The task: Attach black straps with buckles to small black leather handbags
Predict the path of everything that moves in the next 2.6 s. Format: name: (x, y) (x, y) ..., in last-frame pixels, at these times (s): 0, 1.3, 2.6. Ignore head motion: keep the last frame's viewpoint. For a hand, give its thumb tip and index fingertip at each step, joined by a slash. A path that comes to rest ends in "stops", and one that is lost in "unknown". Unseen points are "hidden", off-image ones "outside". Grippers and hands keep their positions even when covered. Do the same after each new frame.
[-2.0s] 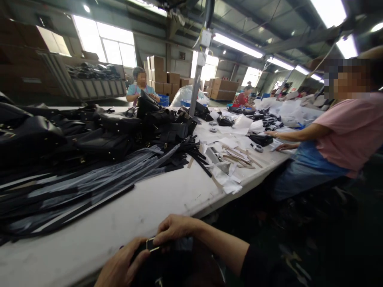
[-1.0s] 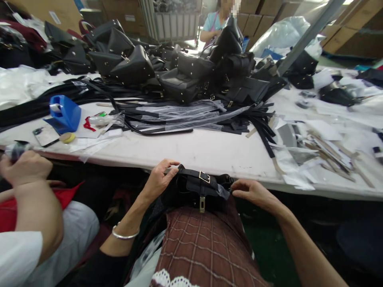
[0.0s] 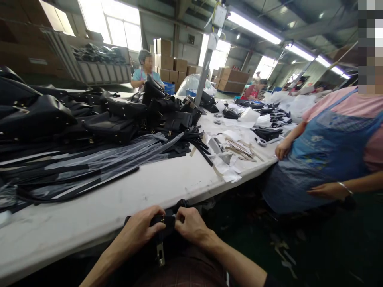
small black leather handbag: (165, 243) (159, 237) (155, 235)
black strap in clear plastic sleeve: (170, 215) (183, 209) (164, 196)
left hand: (161, 223)/(165, 217) (146, 212)/(153, 207) (149, 213)/(151, 211)
right hand: (179, 221)/(177, 223) (155, 214)/(155, 216) (159, 207)/(160, 208)

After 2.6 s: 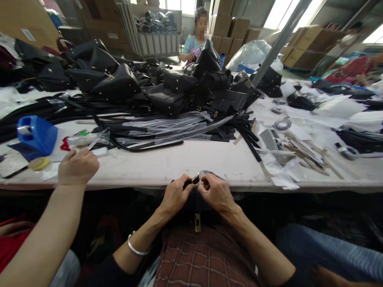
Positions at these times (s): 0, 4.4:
small black leather handbag: (196, 204) (213, 168)
black strap in clear plastic sleeve: (206, 175) (239, 165)
left hand: (192, 184)/(194, 184) (226, 160)/(215, 152)
right hand: (202, 182)/(202, 184) (236, 170)/(232, 168)

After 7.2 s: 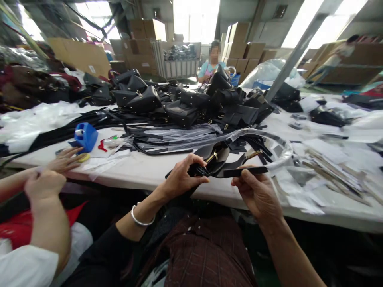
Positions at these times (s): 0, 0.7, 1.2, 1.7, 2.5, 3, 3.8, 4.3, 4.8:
small black leather handbag: (206, 160) (188, 160) (190, 163) (187, 164) (188, 166) (186, 169) stops
black strap in clear plastic sleeve: (285, 148) (227, 120) (237, 127) (236, 130) (236, 130) (228, 125) (228, 122) (228, 123) (230, 127)
left hand: (209, 180)/(204, 166) (181, 177)/(175, 174) (180, 172)/(178, 168) (183, 176)/(179, 171) (184, 177)/(181, 173) (189, 181)/(185, 176) stops
right hand: (241, 173)/(240, 169) (186, 167)/(190, 170) (190, 165)/(195, 162) (184, 170)/(186, 167) (185, 172)/(181, 174) (191, 177)/(190, 179) (188, 174)/(189, 173) (183, 171)/(190, 173) (182, 174)/(188, 180)

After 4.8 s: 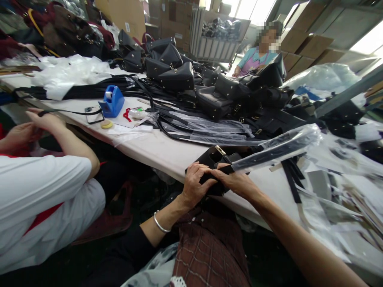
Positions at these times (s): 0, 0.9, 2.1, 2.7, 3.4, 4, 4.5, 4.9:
small black leather handbag: (212, 167) (222, 167) (218, 170) (218, 169) (221, 168) (221, 167) (220, 167) (229, 173)
black strap in clear plastic sleeve: (299, 140) (286, 132) (251, 137) (253, 140) (252, 137) (255, 139) (255, 137) (236, 151)
left hand: (215, 180)/(212, 174) (207, 178)/(201, 180) (203, 178)/(201, 181) (204, 177)/(203, 178) (208, 178)/(204, 179) (204, 177)/(205, 175) (205, 173)/(201, 169) (205, 163)/(200, 161)
right hand: (212, 172)/(216, 180) (210, 182)/(207, 182) (222, 153)/(212, 162) (215, 173)/(214, 169) (211, 178)/(207, 173) (212, 177)/(209, 175) (212, 173)/(210, 172) (200, 182)/(200, 187)

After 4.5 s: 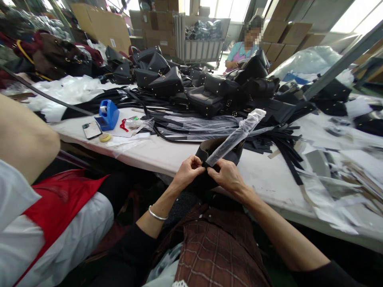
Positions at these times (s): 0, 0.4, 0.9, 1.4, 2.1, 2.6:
small black leather handbag: (218, 161) (227, 165) (223, 166) stops
black strap in clear plastic sleeve: (245, 128) (230, 143) (253, 138) (251, 138) (251, 135) (250, 135)
left hand: (204, 169)/(200, 165) (203, 159)/(199, 158) (202, 171)/(199, 169) (200, 173)/(199, 169) (200, 170)/(199, 168) (202, 168)/(198, 168)
right hand: (211, 167)/(209, 167) (201, 178)/(201, 182) (203, 174)/(203, 172) stops

